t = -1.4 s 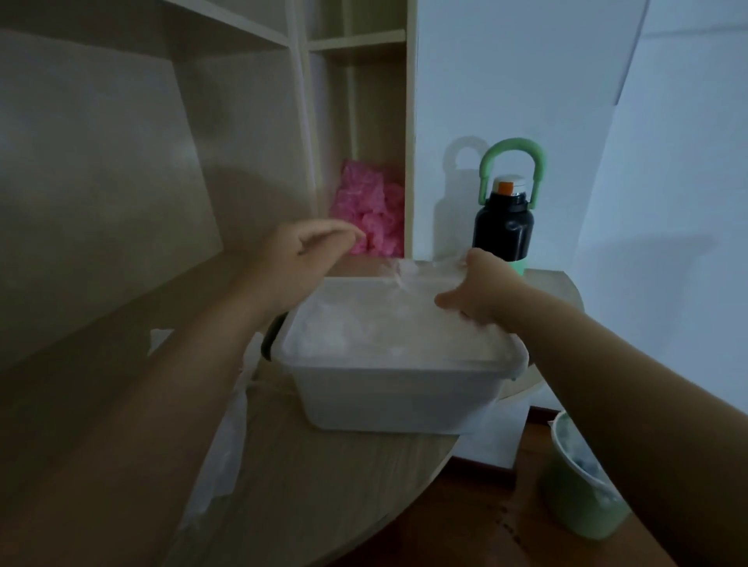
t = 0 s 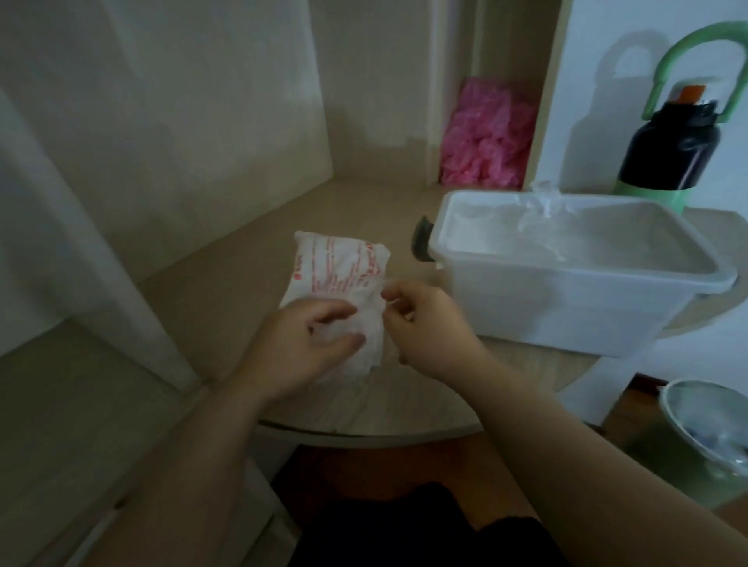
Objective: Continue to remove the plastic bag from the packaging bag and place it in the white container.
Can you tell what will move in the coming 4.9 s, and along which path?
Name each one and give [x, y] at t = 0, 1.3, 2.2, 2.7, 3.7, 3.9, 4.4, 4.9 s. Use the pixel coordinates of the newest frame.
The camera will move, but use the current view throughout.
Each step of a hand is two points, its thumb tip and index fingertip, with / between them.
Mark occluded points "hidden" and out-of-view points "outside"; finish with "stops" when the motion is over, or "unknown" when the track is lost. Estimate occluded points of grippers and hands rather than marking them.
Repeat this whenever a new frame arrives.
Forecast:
white packaging bag with red print: [335, 286] [335, 286] [331, 293] [320, 268] [337, 266] stops
thin clear plastic glove: [365, 327] [373, 348] [416, 304] [474, 185] [556, 243] [554, 240] hidden hidden
left hand: [362, 335]/[364, 307] [352, 346]/[345, 311] [385, 335]/[377, 346] [398, 279]/[375, 310] [528, 269]/[517, 270] [521, 270]/[520, 266] [418, 220]/[435, 206] [360, 357]/[369, 358]
right hand: [382, 304]/[373, 288] [391, 334]/[382, 343] [443, 275]/[439, 289] [563, 162]/[551, 169] [585, 282]/[575, 254] [573, 274]/[568, 233] [451, 205]/[443, 189] [379, 344]/[378, 296]

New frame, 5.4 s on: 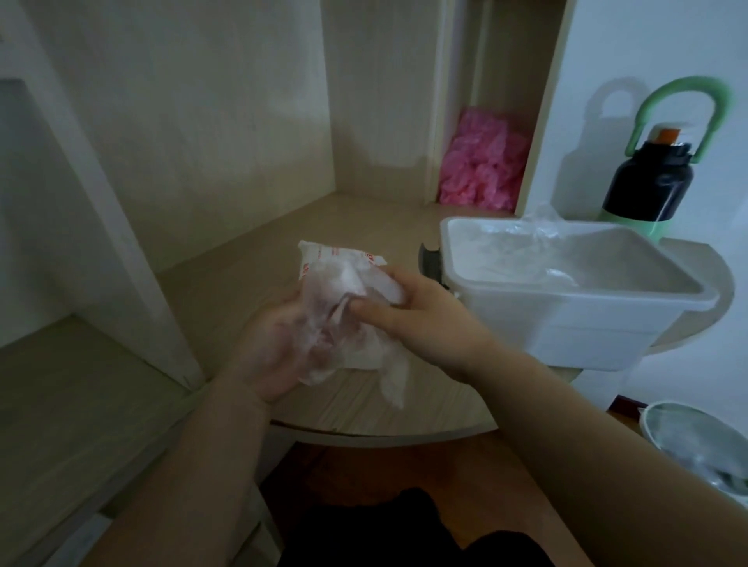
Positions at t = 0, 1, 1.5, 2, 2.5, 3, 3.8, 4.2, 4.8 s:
thin clear plastic glove: [348, 318] [387, 240] [408, 203] [444, 202] [478, 193] [520, 169] [510, 181] [525, 234] [542, 266]
left hand: [328, 289]/[344, 292] [376, 245]/[390, 249] [407, 218]/[426, 223] [435, 200]/[450, 213] [464, 192]/[464, 204] [476, 213]/[478, 204] [498, 194]/[492, 185] [482, 155]/[477, 126] [510, 293]/[529, 271]
right hand: [349, 302]/[348, 283] [481, 153]/[458, 165] [404, 247]/[395, 237] [450, 231]/[431, 235] [477, 208]/[463, 228] [529, 167]/[516, 173] [538, 193]/[533, 195] [591, 258]/[613, 246] [567, 302]/[552, 260]

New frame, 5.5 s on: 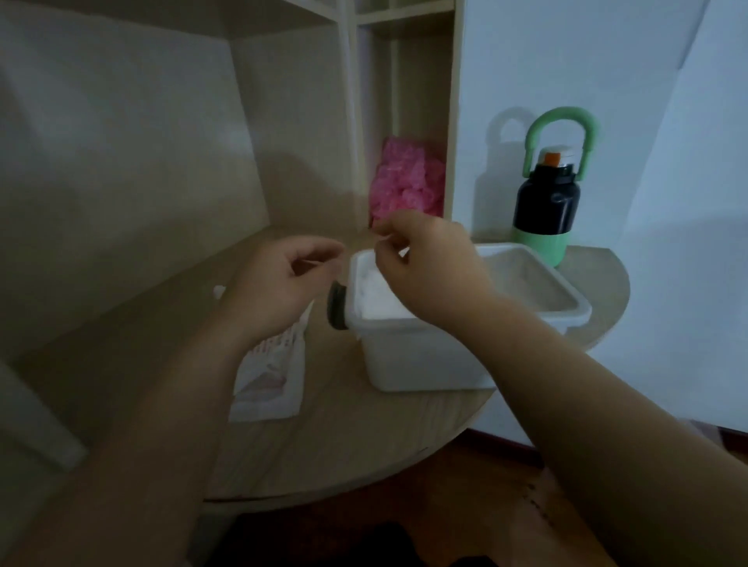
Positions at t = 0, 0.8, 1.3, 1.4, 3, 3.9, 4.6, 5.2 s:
white packaging bag with red print: [269, 368] [244, 333] [266, 352] [264, 348] [243, 342] [263, 324] [278, 337] [282, 339]
bundle of clear plastic gloves: hidden hidden hidden hidden [276, 331] [268, 377] [263, 366] [273, 369]
left hand: [348, 258]/[356, 244] [217, 341]/[204, 297] [240, 306]/[243, 327] [237, 300]/[246, 314] [204, 336]/[213, 332] [281, 378]/[275, 338] [234, 343]/[235, 360] [266, 376]/[275, 351]
right hand: [388, 235]/[376, 222] [284, 370]/[278, 342] [279, 341]/[282, 314] [278, 340]/[285, 310] [280, 360]/[284, 358] [294, 368]/[292, 324] [298, 354]/[307, 319] [298, 358]/[301, 330]

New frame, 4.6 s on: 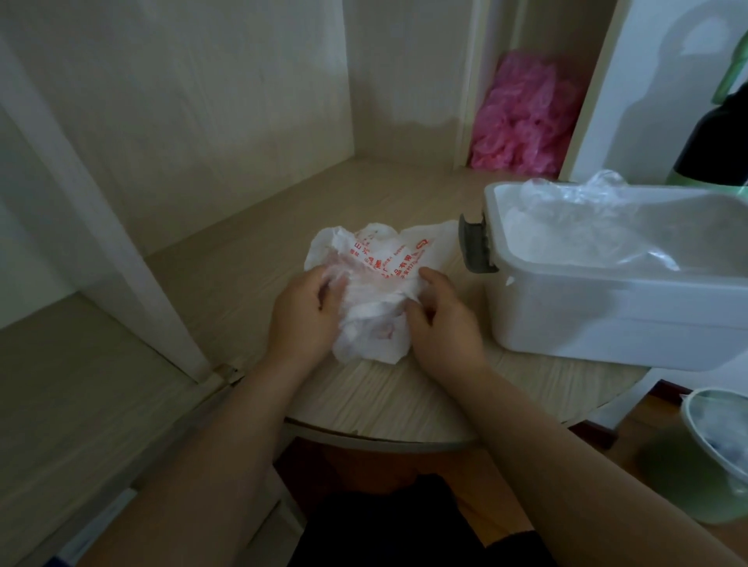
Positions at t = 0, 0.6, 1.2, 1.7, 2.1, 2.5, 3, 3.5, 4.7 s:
white packaging bag with red print: [376, 275] [379, 279] [386, 273] [406, 259] stops
bundle of clear plastic gloves: [368, 304] [379, 308] [352, 308] [322, 284] [308, 276] [302, 258] [309, 259] stops
thin clear plastic glove: hidden hidden hidden hidden [367, 311] [371, 266] [466, 112] [583, 145] [595, 229]
left hand: [342, 275]/[340, 293] [372, 314]/[381, 289] [342, 337]/[363, 324] [366, 317]/[368, 319] [387, 312]/[375, 281] [385, 296]/[359, 254] [464, 99]/[457, 139] [498, 91]/[509, 91] [560, 272]/[574, 253]
right hand: [408, 295]/[418, 258] [409, 300]/[411, 270] [421, 291]/[418, 266] [396, 317]/[387, 294] [389, 301]/[378, 308] [391, 213]/[390, 250] [470, 137]/[506, 98] [705, 94]/[684, 111] [615, 258]/[600, 216]

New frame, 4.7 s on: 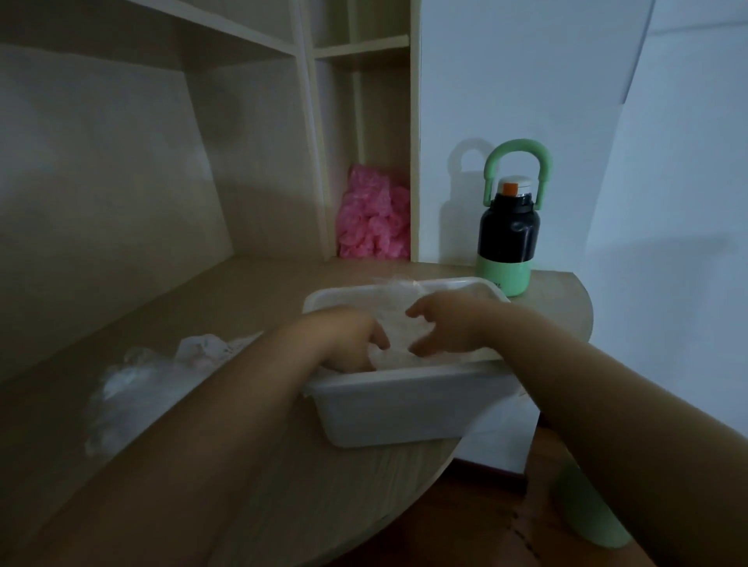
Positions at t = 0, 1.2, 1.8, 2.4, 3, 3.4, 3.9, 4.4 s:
thin clear plastic glove: hidden hidden hidden [174, 422] [205, 270] [286, 247] [336, 270] [387, 299]
left hand: [374, 364]/[391, 341] [194, 446]/[202, 438] [185, 454]/[194, 459] [208, 448]/[174, 383] [172, 296]/[200, 287] [284, 271]/[294, 265] [257, 225]/[328, 244] [313, 278]/[280, 256]
right hand: [410, 346]/[403, 309] [223, 438]/[217, 399] [211, 452]/[213, 396] [191, 394]/[181, 401] [251, 266]/[244, 274] [370, 195]/[311, 242] [388, 274]/[386, 231] [455, 268]/[461, 230]

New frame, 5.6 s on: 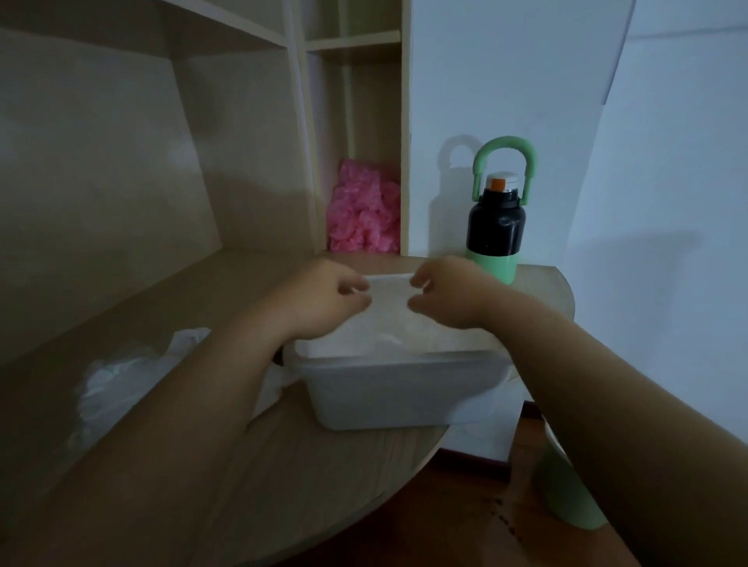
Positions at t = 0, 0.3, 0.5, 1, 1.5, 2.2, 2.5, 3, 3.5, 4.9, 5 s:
thin clear plastic glove: hidden hidden hidden hidden hidden hidden hidden [150, 449] [142, 419] [365, 242] [376, 271]
left hand: [372, 290]/[372, 278] [205, 315]/[214, 305] [163, 416]/[180, 394] [184, 442]/[188, 443] [164, 432]/[164, 434] [160, 431]/[163, 417] [123, 424]/[126, 427] [157, 432]/[153, 429] [124, 383]/[147, 366] [230, 222]/[176, 188] [271, 228]/[223, 183]
right hand: [403, 296]/[405, 276] [246, 318]/[244, 305] [186, 392]/[177, 372] [204, 444]/[203, 391] [202, 441]/[200, 392] [193, 443]/[200, 392] [182, 435]/[201, 389] [169, 463]/[172, 389] [164, 412]/[164, 377] [398, 254]/[410, 226] [428, 285]/[442, 260]

